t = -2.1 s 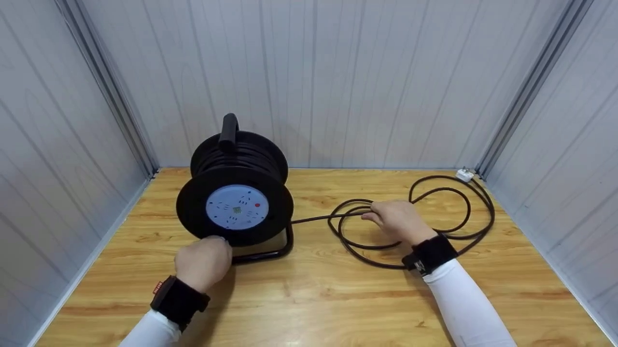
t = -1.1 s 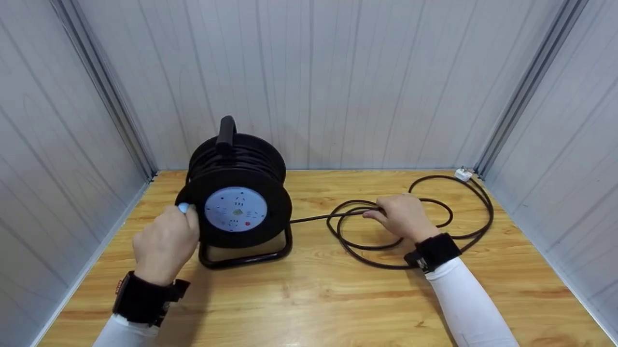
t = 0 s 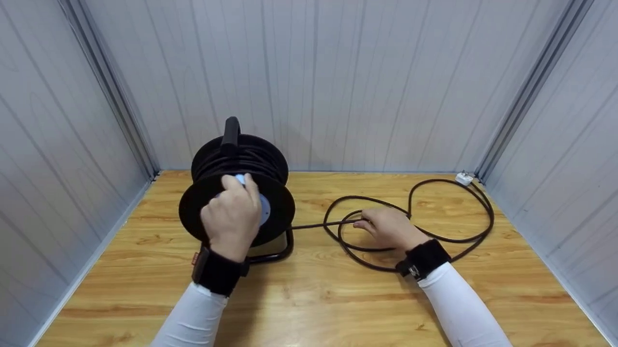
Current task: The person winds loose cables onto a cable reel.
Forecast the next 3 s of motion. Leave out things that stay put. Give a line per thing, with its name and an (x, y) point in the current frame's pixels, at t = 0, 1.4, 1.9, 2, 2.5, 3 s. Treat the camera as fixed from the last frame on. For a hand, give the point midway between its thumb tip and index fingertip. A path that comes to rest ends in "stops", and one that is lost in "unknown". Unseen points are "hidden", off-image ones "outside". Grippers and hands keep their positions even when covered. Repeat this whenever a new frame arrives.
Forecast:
left hand: (239, 184) (267, 246) (245, 249) (241, 251) (222, 252) (215, 254)
right hand: (357, 224) (361, 226) (365, 223) (364, 224) (363, 225) (380, 218)

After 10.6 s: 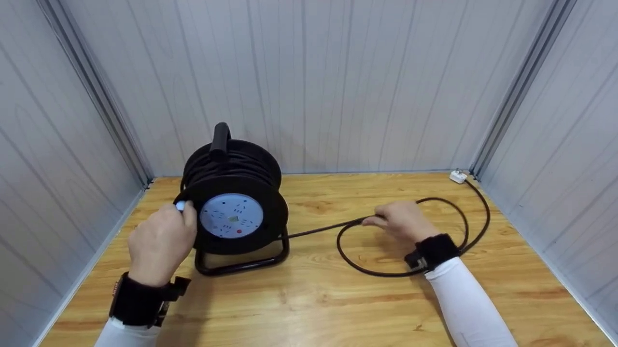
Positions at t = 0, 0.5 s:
black power cable with white plug: (386, 219) (399, 210)
right hand: (373, 221) (390, 214)

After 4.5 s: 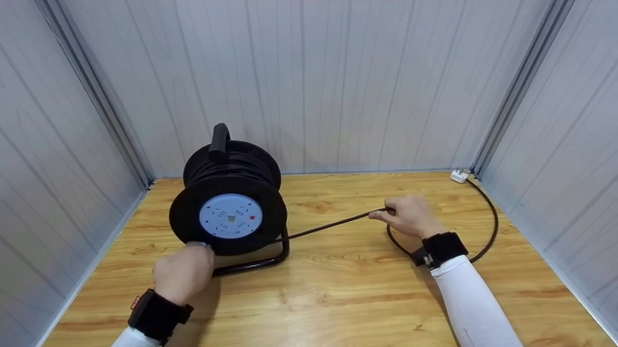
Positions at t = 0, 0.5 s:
black power cable with white plug: (391, 211) (381, 219)
left hand: (201, 254) (181, 242)
right hand: (382, 216) (365, 222)

